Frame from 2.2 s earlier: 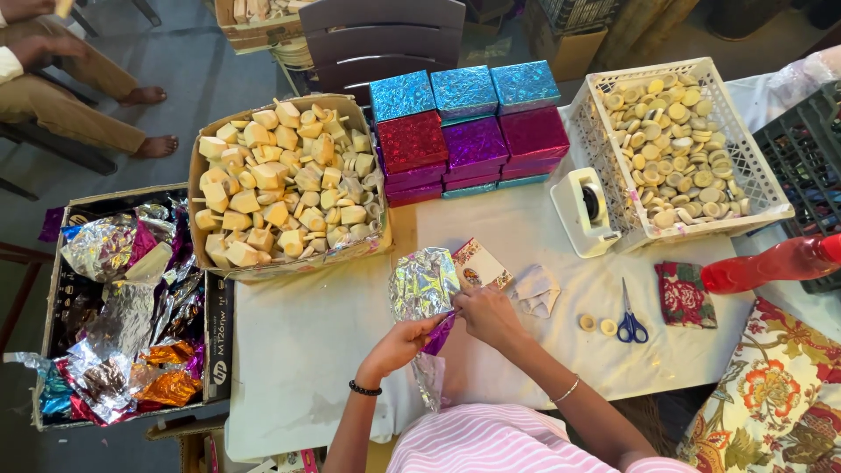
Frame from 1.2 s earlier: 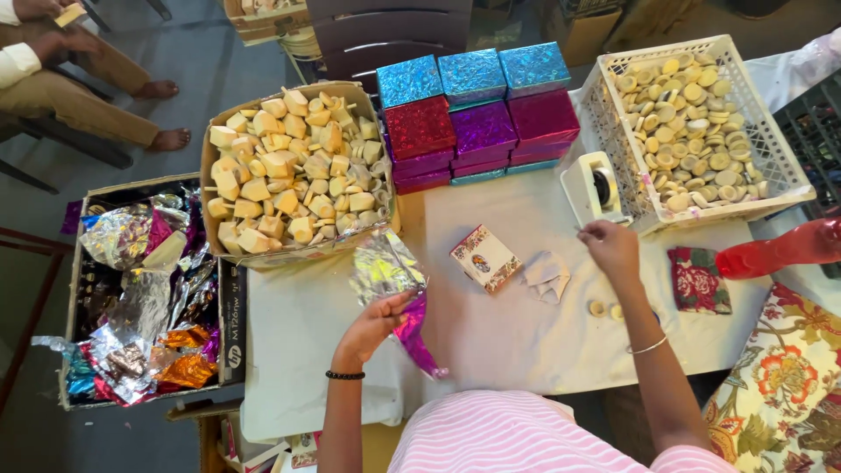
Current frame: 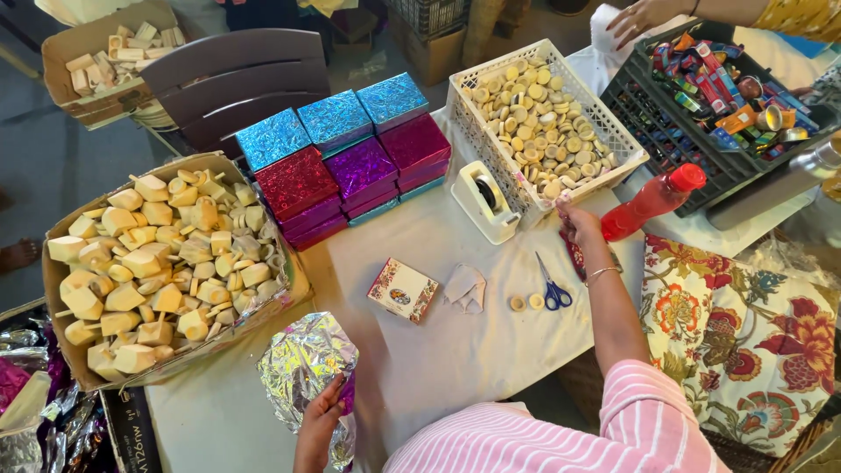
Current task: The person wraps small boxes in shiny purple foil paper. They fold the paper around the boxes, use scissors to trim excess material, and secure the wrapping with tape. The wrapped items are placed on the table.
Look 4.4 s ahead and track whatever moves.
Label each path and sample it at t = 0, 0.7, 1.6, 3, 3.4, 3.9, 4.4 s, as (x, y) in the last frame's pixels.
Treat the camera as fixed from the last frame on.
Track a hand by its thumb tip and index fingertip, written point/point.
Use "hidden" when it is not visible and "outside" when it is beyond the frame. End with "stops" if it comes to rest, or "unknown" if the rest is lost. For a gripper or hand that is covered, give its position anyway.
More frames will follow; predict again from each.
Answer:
purple and silver foil sheet: (307, 368) (318, 365) (311, 367) (372, 318) (375, 309) (372, 301) (372, 308)
small white patterned box: (402, 290) (402, 290) (395, 301) (332, 276) (347, 320) (336, 302) (356, 253)
left hand: (343, 404)/(343, 375) (359, 393)/(357, 363) (351, 367)/(326, 355) (427, 346)/(419, 322) (428, 344)/(428, 324) (432, 343)/(424, 327) (432, 346)/(427, 319)
right hand: (556, 199)/(561, 209) (547, 224)/(536, 234) (396, 310)/(409, 265) (354, 285)/(333, 265) (368, 329)/(345, 314) (369, 305)/(345, 292) (375, 257)/(361, 245)

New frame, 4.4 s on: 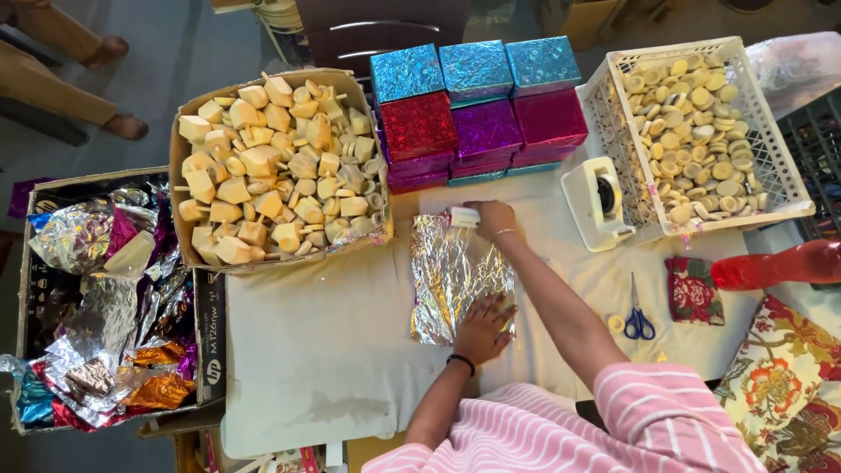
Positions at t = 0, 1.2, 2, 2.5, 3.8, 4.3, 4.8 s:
small white patterned box: (467, 218) (473, 273) (472, 286) (472, 275) (475, 276) (475, 276) (468, 273)
left hand: (512, 337)/(515, 307) (493, 361)/(504, 356) (431, 335)/(424, 341) (425, 339)/(425, 342) (439, 297)/(441, 288) (430, 295)/(428, 290) (444, 287)/(440, 280)
right hand: (478, 225)/(466, 208) (471, 295)/(461, 264) (487, 325)/(487, 280) (477, 312)/(450, 274) (513, 299)/(511, 291) (508, 278)/(511, 270) (462, 299)/(474, 278)

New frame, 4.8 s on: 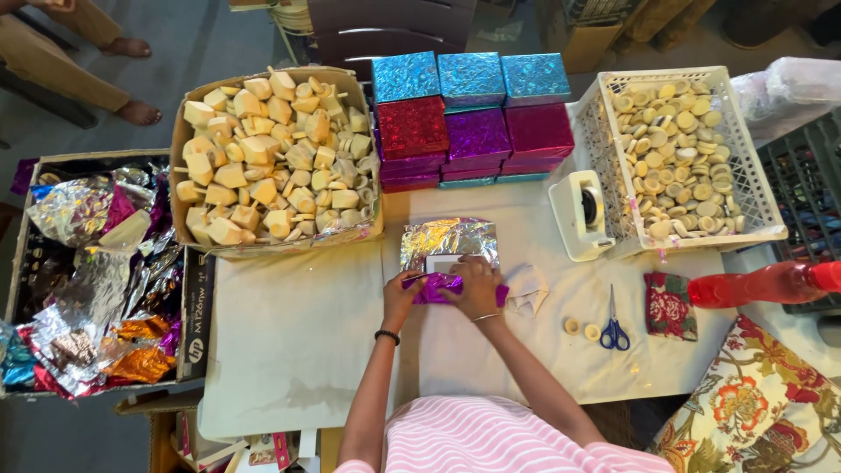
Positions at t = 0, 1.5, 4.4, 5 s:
right hand: (442, 290)/(454, 270) (651, 229)/(654, 233) (550, 374)/(550, 362) (537, 364)/(535, 347)

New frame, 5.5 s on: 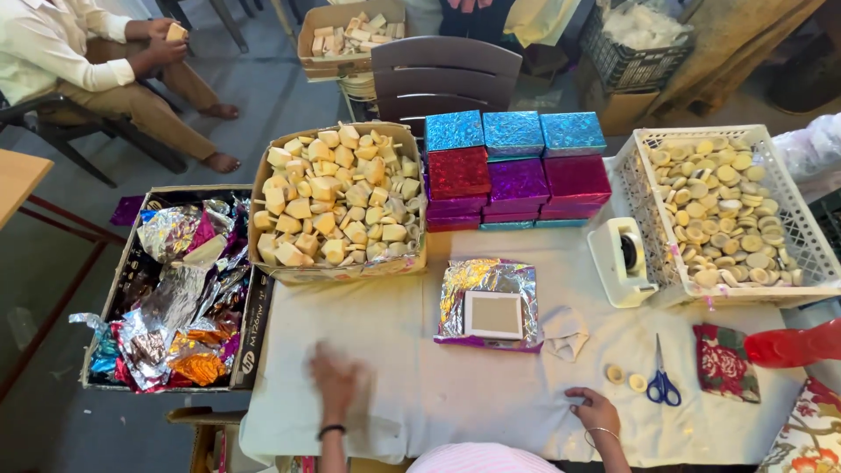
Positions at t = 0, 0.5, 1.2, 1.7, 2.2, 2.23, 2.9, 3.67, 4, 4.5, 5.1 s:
left hand: (361, 363)/(319, 341) (446, 326)/(443, 318) (479, 336)/(477, 322) (478, 342)/(474, 311) (479, 343)/(476, 310) (479, 343)/(477, 310) (471, 321)/(479, 316) (447, 284)/(448, 275) (430, 291)/(431, 285) (382, 302)/(384, 296) (468, 334)/(462, 294)
right hand: (570, 407)/(569, 389) (515, 356)/(527, 324) (519, 312)/(521, 311) (477, 263)/(475, 253) (486, 302)/(482, 298) (487, 302)/(483, 298) (481, 321)/(478, 308) (475, 320)/(473, 305) (474, 321)/(471, 304) (478, 320)/(474, 302) (479, 321)/(477, 308)

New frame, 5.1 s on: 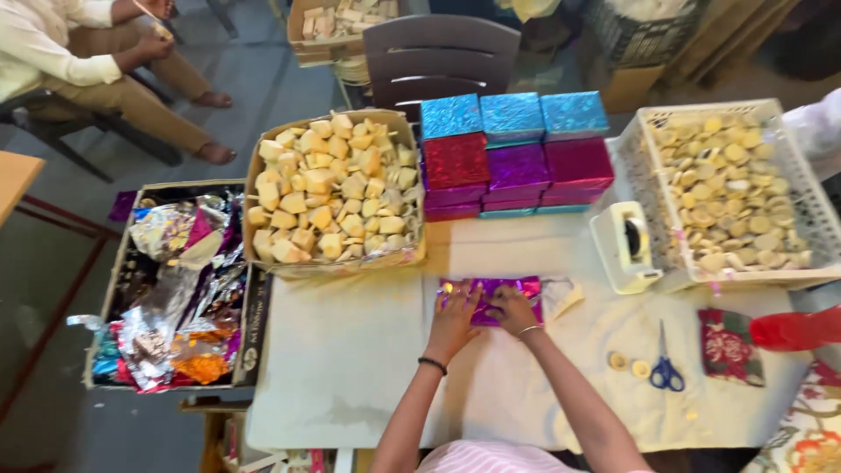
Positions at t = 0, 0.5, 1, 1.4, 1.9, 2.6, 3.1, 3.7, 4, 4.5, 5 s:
left hand: (476, 328)/(471, 289) (474, 303)/(481, 292) (471, 300)/(474, 297) (470, 299)/(471, 301) (472, 303)/(475, 298) (474, 300)/(475, 297) (474, 303)/(476, 297) (476, 302)/(474, 301) (478, 304)/(477, 301) (474, 325)/(477, 295) (465, 318)/(474, 294)
right hand: (488, 314)/(485, 301) (484, 313)/(481, 297) (481, 313)/(479, 293) (484, 317)/(485, 288) (482, 316)/(482, 306) (476, 348)/(484, 312) (476, 349)/(486, 310) (462, 344)/(481, 304) (463, 343)/(482, 305) (470, 341)/(481, 305) (489, 341)/(492, 300)

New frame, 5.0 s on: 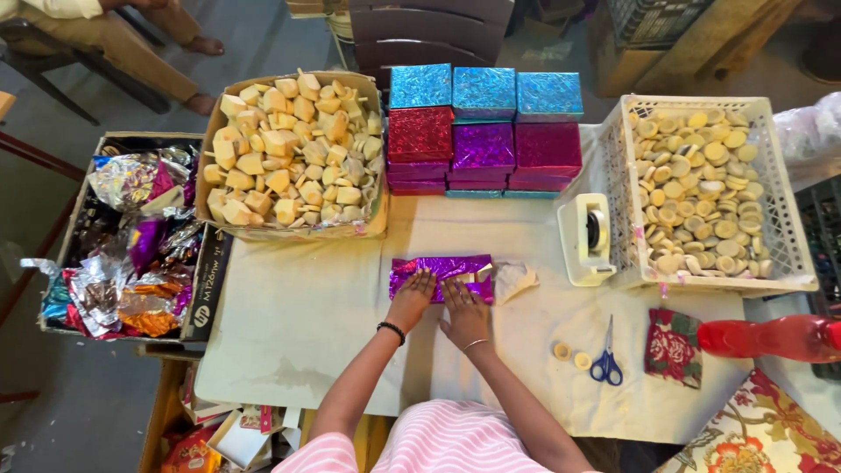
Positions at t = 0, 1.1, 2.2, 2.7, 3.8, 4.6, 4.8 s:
right hand: (440, 320)/(446, 280) (603, 262)/(604, 264) (597, 278)/(602, 277) (594, 330)/(594, 323) (458, 309)/(461, 304) (439, 294)/(445, 290) (439, 288)/(443, 283)

